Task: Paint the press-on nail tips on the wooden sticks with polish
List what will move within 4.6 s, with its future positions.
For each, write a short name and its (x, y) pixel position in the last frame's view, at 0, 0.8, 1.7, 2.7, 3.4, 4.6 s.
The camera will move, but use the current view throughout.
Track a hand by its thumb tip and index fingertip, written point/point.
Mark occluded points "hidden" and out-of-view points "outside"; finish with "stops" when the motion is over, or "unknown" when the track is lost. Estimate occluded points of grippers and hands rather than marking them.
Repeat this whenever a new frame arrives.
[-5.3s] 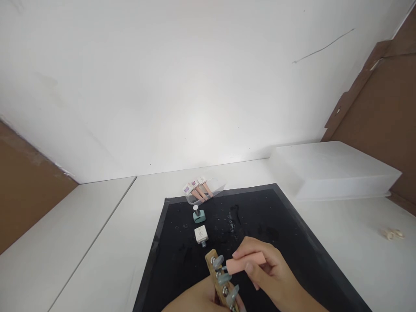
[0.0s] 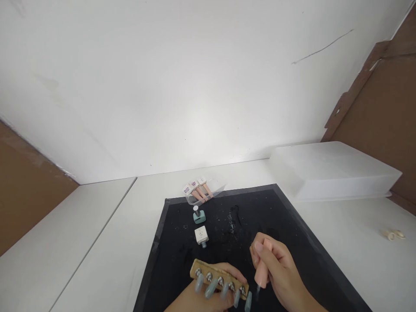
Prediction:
wooden holder with five press-on nail tips: (220, 280) (216, 266) (218, 266) (216, 264) (214, 262) (212, 266)
nail polish brush with pink cap: (264, 264) (251, 249) (261, 246) (259, 245) (255, 257) (256, 248)
left hand: (244, 293)/(247, 284) (239, 274)/(235, 269) (236, 268)/(227, 281) (227, 259)/(225, 276) (230, 260)/(229, 266) (230, 265)/(230, 270)
right hand: (252, 238)/(259, 266) (250, 240)/(233, 243) (240, 247)/(255, 275) (242, 239)/(252, 266) (237, 251)/(245, 276) (239, 245)/(250, 274)

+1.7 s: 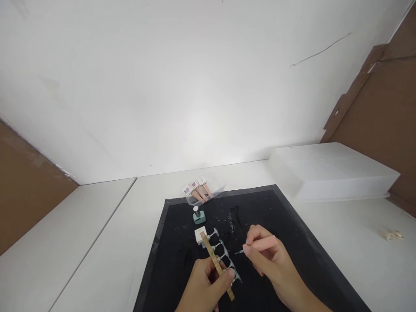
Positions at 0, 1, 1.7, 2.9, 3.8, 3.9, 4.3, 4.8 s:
wooden holder with five press-on nail tips: (218, 264) (216, 263) (214, 260) (212, 265) (214, 268) (214, 268) (218, 270) (219, 273)
nail polish brush with pink cap: (260, 244) (258, 244) (254, 255) (255, 247) (258, 254) (257, 256) (254, 261) (253, 255)
left hand: (235, 267)/(226, 279) (227, 258)/(225, 274) (229, 259)/(229, 264) (229, 264)/(230, 268) (229, 268)/(234, 270) (230, 268)/(234, 271) (233, 267)/(235, 272) (234, 272)/(237, 275)
right hand: (239, 245)/(253, 273) (241, 238)/(251, 264) (237, 250)/(244, 274) (238, 244)/(249, 271) (242, 245)/(251, 276) (240, 248)/(249, 277) (237, 252)/(253, 286) (237, 247)/(253, 277)

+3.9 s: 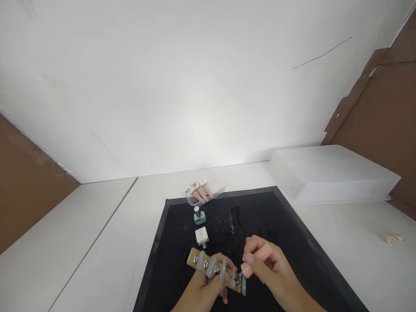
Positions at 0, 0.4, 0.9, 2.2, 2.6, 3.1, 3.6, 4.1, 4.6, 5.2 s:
wooden holder with five press-on nail tips: (215, 270) (219, 272) (220, 274) (220, 277) (221, 273) (218, 276) (218, 270) (220, 273) (220, 277) (222, 274)
nail polish brush with pink cap: (257, 259) (254, 264) (253, 258) (256, 254) (254, 262) (257, 251) (254, 266) (253, 265) (257, 256) (256, 267)
left hand: (231, 270)/(234, 273) (233, 269)/(236, 274) (235, 274)/(238, 276) (235, 275)/(237, 277) (238, 274)/(239, 277) (235, 276)/(238, 280) (236, 271)/(238, 269) (239, 274)/(240, 277) (236, 279)/(239, 280) (239, 274)/(238, 270)
right hand: (241, 251)/(249, 279) (238, 255)/(253, 288) (237, 250)/(253, 280) (243, 243)/(258, 272) (240, 254)/(257, 283) (248, 243)/(253, 268) (243, 262)/(244, 267) (242, 264)/(244, 270) (247, 251)/(249, 262) (244, 264)/(246, 278)

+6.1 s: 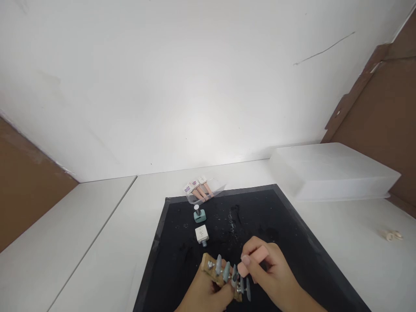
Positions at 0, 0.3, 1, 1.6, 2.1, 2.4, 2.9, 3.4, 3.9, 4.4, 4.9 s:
nail polish brush with pink cap: (253, 261) (256, 251) (252, 261) (251, 265) (255, 250) (252, 261) (256, 251) (253, 262) (255, 256) (251, 264) (254, 256)
left hand: (238, 279)/(228, 284) (235, 283)/(227, 285) (237, 275)/(229, 287) (240, 278)/(233, 286) (239, 292)/(235, 283) (239, 283)/(235, 282) (237, 281)/(235, 281) (242, 288)/(231, 287) (234, 283)/(237, 290) (235, 285)/(237, 286) (232, 286)/(236, 292)
right hand: (240, 253)/(245, 275) (244, 242)/(252, 268) (239, 254)/(247, 276) (238, 260)/(247, 282) (244, 240)/(252, 268) (239, 253)/(251, 282) (244, 241)/(253, 268) (243, 257)/(244, 272) (247, 250)/(241, 257) (243, 265)/(236, 267) (246, 252)/(241, 257)

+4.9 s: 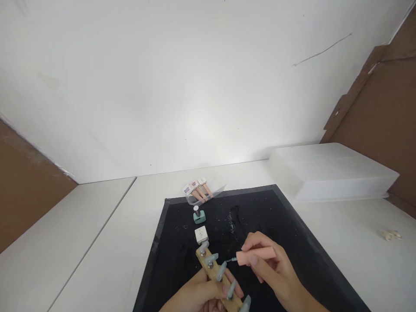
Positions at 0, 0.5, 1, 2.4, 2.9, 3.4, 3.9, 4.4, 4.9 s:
wooden holder with five press-on nail tips: (221, 280) (222, 279) (223, 278) (223, 285) (224, 286) (224, 285) (219, 273) (212, 265) (215, 266)
left hand: (233, 287)/(237, 294) (236, 284)/(239, 291) (238, 284)/(239, 287) (238, 296)/(241, 302) (241, 303)/(242, 303) (240, 302)/(242, 302) (235, 271)/(236, 272) (234, 271)/(230, 261) (238, 275)/(233, 264)
right hand: (247, 252)/(242, 257) (241, 253)/(240, 261) (246, 255)/(243, 267) (246, 237)/(249, 261) (244, 237)/(250, 260) (245, 239)/(249, 265) (248, 236)/(251, 261) (253, 235)/(259, 264) (250, 245)/(260, 278)

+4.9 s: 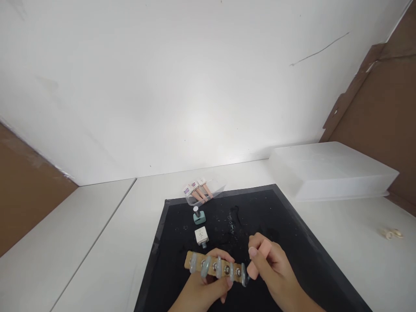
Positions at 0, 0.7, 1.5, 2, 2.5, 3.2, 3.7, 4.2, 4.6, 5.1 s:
nail polish brush with pink cap: (259, 259) (261, 264) (264, 260) (265, 250) (263, 254) (265, 254) (261, 257) (256, 258) (254, 262) (255, 255)
left hand: (238, 276)/(233, 264) (238, 279)/(234, 266) (237, 283)/(233, 269) (236, 286)/(233, 274) (237, 285)/(233, 271) (236, 285)/(233, 273) (237, 284)/(235, 272) (237, 285)/(235, 274) (239, 283)/(236, 271) (239, 287)/(236, 274)
right hand: (250, 245)/(261, 279) (254, 250)/(258, 282) (259, 246)/(261, 278) (261, 239)/(257, 265) (258, 241)/(260, 269) (260, 241)/(262, 272) (256, 247)/(251, 259) (254, 260)/(251, 259) (250, 258)/(251, 268) (253, 251)/(251, 264)

